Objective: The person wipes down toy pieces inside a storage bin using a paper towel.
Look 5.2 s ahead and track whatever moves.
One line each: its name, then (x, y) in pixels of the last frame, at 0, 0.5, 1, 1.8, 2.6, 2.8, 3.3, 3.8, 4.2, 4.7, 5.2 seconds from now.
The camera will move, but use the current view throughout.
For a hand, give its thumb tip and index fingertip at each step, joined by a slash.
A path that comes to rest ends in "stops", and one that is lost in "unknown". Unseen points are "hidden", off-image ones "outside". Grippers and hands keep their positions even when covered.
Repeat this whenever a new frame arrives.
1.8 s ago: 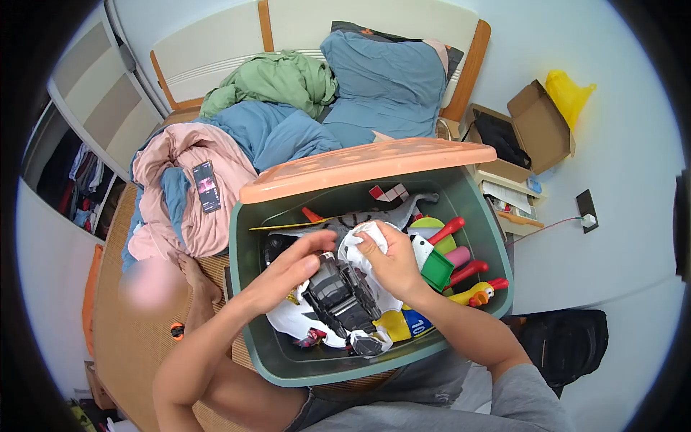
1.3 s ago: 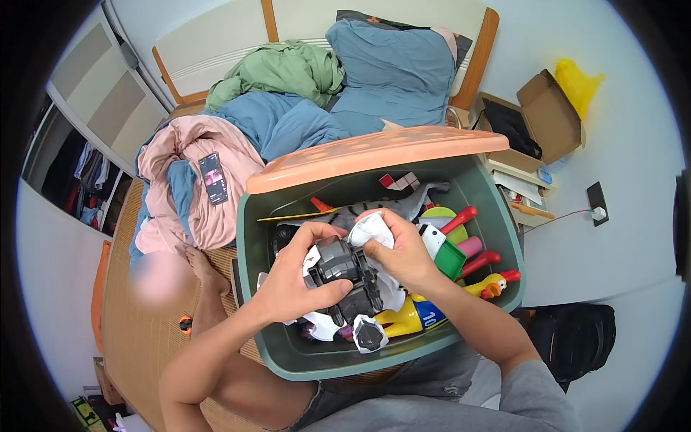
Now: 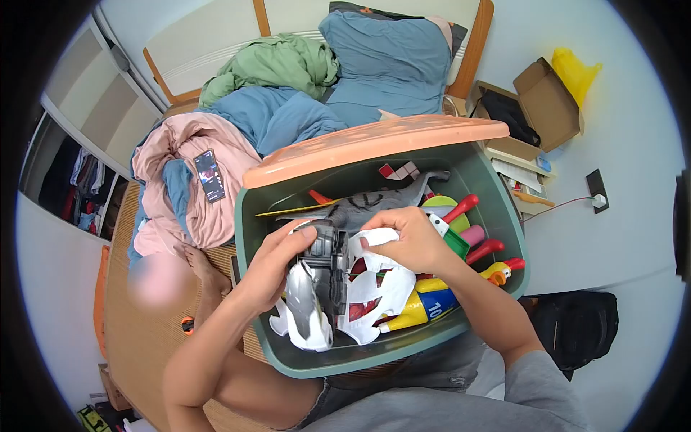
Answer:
white and gray robot toy: (323, 283) (321, 279) (333, 297) (339, 291) (337, 292) (341, 290) (339, 288) (336, 289) (342, 284) (318, 285) (347, 286)
white paper towel: (377, 239) (393, 229) (373, 258) (370, 249) (364, 250) (368, 243) (372, 243) (369, 249) (388, 238) (370, 250) (381, 238)
left hand: (313, 227)/(329, 226) (322, 235)/(326, 224) (340, 242)/(336, 239) (332, 234)/(334, 235) (329, 234)/(334, 240) (331, 233)/(337, 243) (329, 231)/(337, 241) (332, 235)/(336, 241) (337, 240)/(342, 227) (314, 226)/(320, 226) (355, 257)/(347, 218)
right hand: (366, 246)/(364, 236) (381, 228)/(380, 209) (355, 262)/(362, 244) (353, 256)/(358, 243) (350, 256)/(354, 247) (351, 252)/(357, 245) (355, 251)/(365, 244) (356, 263)/(364, 250) (370, 234)/(382, 226) (355, 261)/(364, 249) (359, 237)/(375, 230)

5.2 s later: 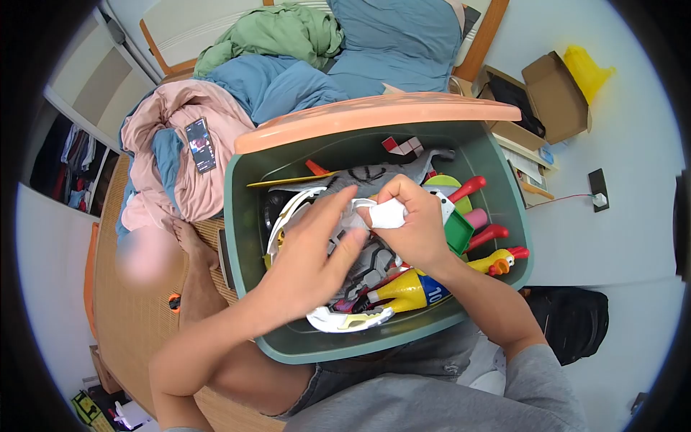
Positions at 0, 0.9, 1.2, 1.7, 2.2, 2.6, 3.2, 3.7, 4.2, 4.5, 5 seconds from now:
white and gray robot toy: (348, 266) (358, 237) (352, 238) (343, 246) (343, 251) (343, 250) (336, 234) (336, 241) (341, 250) (347, 253) (338, 249)
white paper towel: (387, 214) (407, 193) (403, 194) (396, 201) (398, 204) (398, 204) (408, 206) (381, 232) (377, 254) (380, 236) (374, 264)
left hand: (358, 234)/(351, 189) (346, 281)/(340, 219) (348, 242)/(338, 225) (332, 239)/(333, 232) (335, 248)/(337, 240) (334, 249)/(334, 238) (319, 234)/(324, 217) (330, 239)/(330, 230) (335, 246)/(339, 241) (340, 247)/(344, 244) (332, 241)/(336, 243)
right hand: (362, 212)/(380, 205) (377, 193)/(395, 190) (376, 195)/(394, 191) (374, 201)/(395, 196) (375, 205)/(395, 199) (378, 203)/(394, 197) (388, 190)/(391, 184) (359, 242)/(366, 226) (375, 266)/(360, 247) (372, 238)/(364, 223) (367, 263)/(358, 251)

